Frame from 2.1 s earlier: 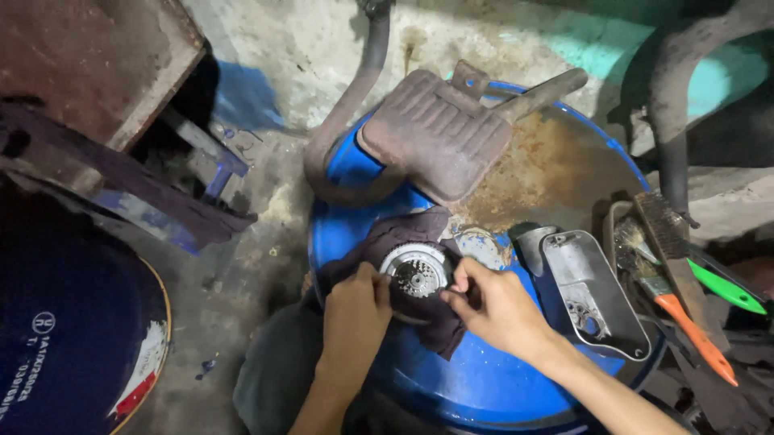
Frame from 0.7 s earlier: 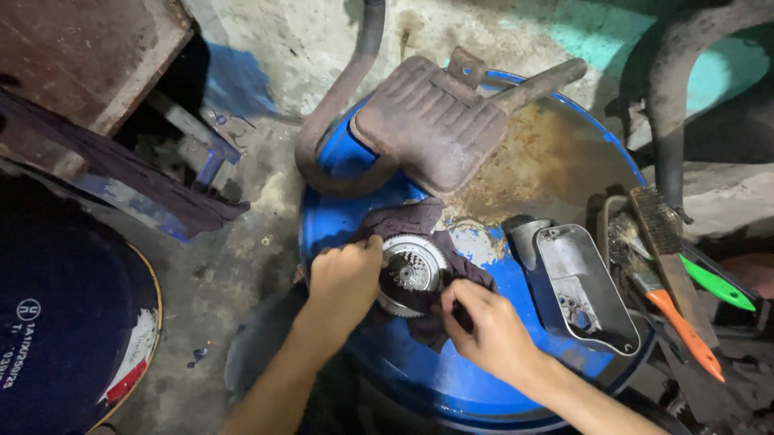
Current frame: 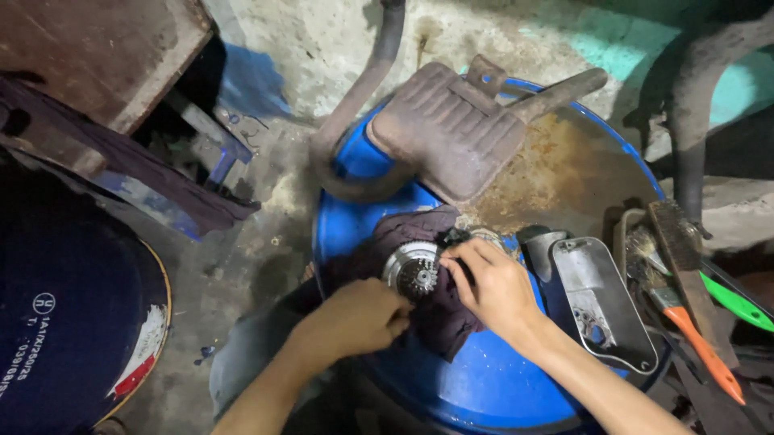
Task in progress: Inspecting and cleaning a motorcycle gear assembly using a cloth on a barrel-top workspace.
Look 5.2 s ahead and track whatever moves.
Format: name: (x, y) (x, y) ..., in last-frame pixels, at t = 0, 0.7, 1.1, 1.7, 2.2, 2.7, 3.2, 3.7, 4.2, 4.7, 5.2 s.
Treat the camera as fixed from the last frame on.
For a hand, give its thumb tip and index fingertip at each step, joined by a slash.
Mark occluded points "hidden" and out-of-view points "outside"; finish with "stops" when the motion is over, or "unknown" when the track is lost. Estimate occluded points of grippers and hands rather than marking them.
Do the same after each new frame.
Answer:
left hand: (403, 326)/(400, 324) (427, 324)/(412, 328) (420, 324)/(414, 329) (384, 299)/(383, 273) (382, 285)/(389, 275) (385, 299)/(379, 297) (382, 296)/(386, 290) (371, 288)/(369, 284) (380, 296)/(399, 264) (378, 312)/(399, 274) (358, 303)/(400, 273)
right hand: (447, 261)/(447, 258) (460, 287)/(466, 238) (457, 263)/(449, 242) (450, 311)/(453, 303) (451, 307)/(466, 316) (451, 279)/(463, 280) (461, 277)/(473, 281) (449, 288)/(465, 293) (453, 278)/(471, 282) (454, 274)/(470, 275) (447, 298)/(465, 301)

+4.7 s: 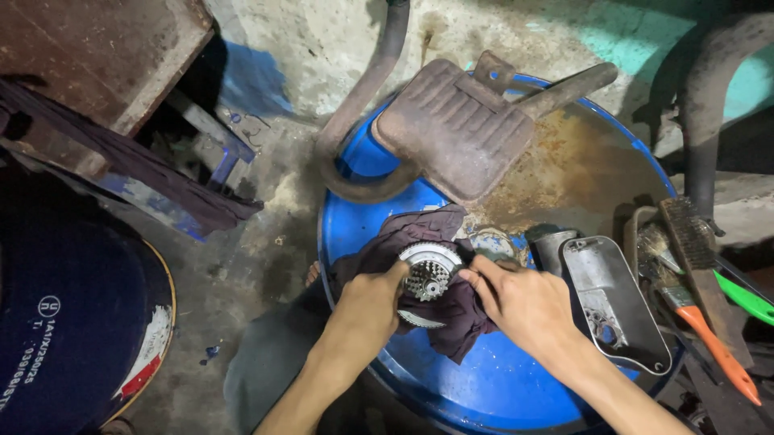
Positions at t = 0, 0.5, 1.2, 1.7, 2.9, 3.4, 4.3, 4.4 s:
dark purple cloth: (455, 317) (453, 325) (457, 313) (447, 324) (458, 314) (461, 309) stops
left hand: (388, 314)/(408, 275) (367, 305)/(410, 274) (407, 306)/(410, 272) (384, 312)/(391, 286) (404, 298)/(402, 289) (406, 312)/(408, 289) (395, 304)/(396, 275) (386, 292)/(387, 262)
right hand: (466, 275)/(482, 276) (459, 300)/(477, 302) (473, 260)/(487, 264) (477, 314)/(479, 314) (472, 267)/(484, 264) (443, 248)/(456, 251) (447, 249)/(458, 243) (456, 264)/(477, 260)

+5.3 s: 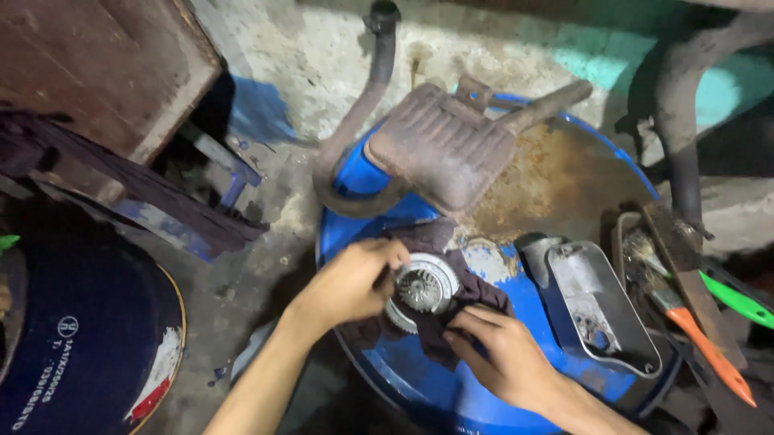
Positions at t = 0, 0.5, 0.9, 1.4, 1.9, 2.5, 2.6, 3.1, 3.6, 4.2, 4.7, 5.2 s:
steel gear shaft assembly: (420, 290) (429, 294) (430, 299) (431, 300) (437, 295) (424, 296) (426, 297) (437, 291) (443, 273) (425, 264) (420, 272) (422, 277)
dark purple cloth: (439, 324) (463, 333) (484, 313) (464, 321) (467, 315) (459, 307) (456, 308) (467, 312) (473, 306) (474, 298) (449, 307) (444, 318)
left hand: (383, 278)/(404, 268) (421, 326)/(449, 273) (398, 345)/(455, 267) (405, 348)/(452, 253) (421, 355)/(455, 252) (417, 360)/(441, 258) (419, 359)/(443, 258) (429, 345)/(452, 248) (446, 334)/(439, 217) (423, 317)/(426, 215) (414, 318)/(430, 243) (411, 322)/(432, 251)
right hand: (446, 336)/(450, 340) (478, 365)/(505, 344) (509, 312)/(512, 273) (486, 315)/(462, 278) (487, 330)/(454, 320) (476, 314)/(458, 292) (465, 311)/(454, 289) (480, 288)/(487, 272) (500, 268)/(500, 258) (530, 252)/(530, 235) (469, 286)/(455, 267) (457, 287)/(462, 294)

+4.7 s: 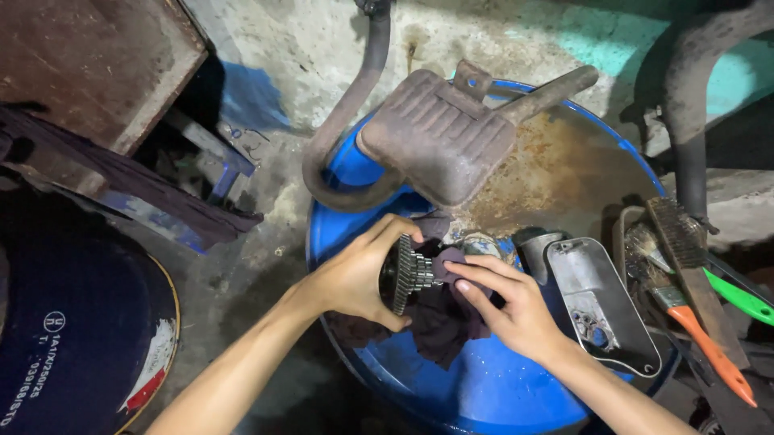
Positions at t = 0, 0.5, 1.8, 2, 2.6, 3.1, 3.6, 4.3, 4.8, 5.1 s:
steel gear shaft assembly: (411, 273) (413, 279) (428, 278) (428, 273) (426, 270) (429, 271) (429, 274) (432, 278) (434, 282) (428, 278)
dark purple cloth: (441, 309) (437, 319) (419, 322) (415, 318) (407, 313) (408, 311) (409, 315) (409, 316) (431, 330) (388, 294)
left hand: (405, 322)/(421, 243) (401, 326)/(424, 252) (392, 306)/(465, 258) (398, 298)/(466, 249) (400, 281)/(471, 248) (396, 281)/(470, 249) (397, 289)/(468, 254) (401, 299)/(470, 262) (437, 300)/(467, 258) (496, 379)/(485, 312)
right hand: (463, 287)/(448, 267) (451, 287)/(455, 294) (441, 301)/(444, 287) (440, 307)/(440, 288) (446, 298)/(436, 281) (452, 290)/(440, 271) (446, 295)/(444, 280) (441, 306)/(438, 294) (455, 320)/(461, 305) (470, 333)/(467, 326)

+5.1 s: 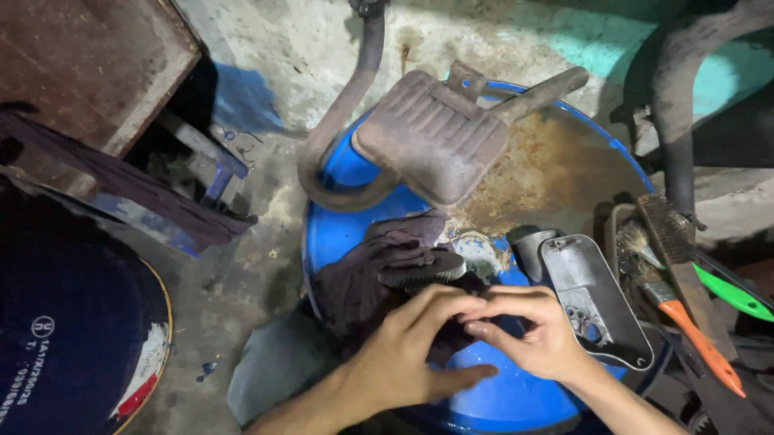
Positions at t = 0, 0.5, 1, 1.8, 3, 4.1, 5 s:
steel gear shaft assembly: (422, 273) (422, 273) (422, 273) (429, 273) (440, 272) (425, 272) (429, 272)
dark purple cloth: (386, 290) (395, 297) (419, 310) (425, 309) stops
left hand: (493, 371)/(482, 305) (451, 344)/(448, 326) (430, 318)/(429, 302) (410, 298)/(402, 307) (408, 293)/(395, 307) (393, 286)/(391, 286) (401, 288)/(391, 293)
right hand: (468, 327)/(464, 321) (459, 338)/(454, 326) (442, 315)/(440, 307) (453, 285)/(459, 289) (459, 282)/(449, 283) (450, 287)/(455, 301) (457, 283)/(470, 299)

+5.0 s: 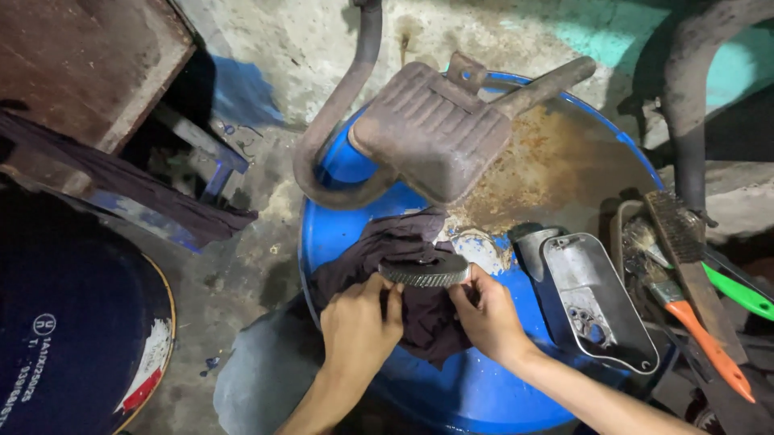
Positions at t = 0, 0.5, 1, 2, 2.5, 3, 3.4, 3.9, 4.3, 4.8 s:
right hand: (454, 284)/(468, 300) (448, 287)/(455, 305) (456, 283)/(459, 295) (456, 287)/(475, 300) (447, 290)/(461, 303) (448, 286)/(462, 302) (438, 295)/(439, 297) (447, 290)/(457, 299) (443, 288)/(447, 300) (462, 286)/(469, 298)

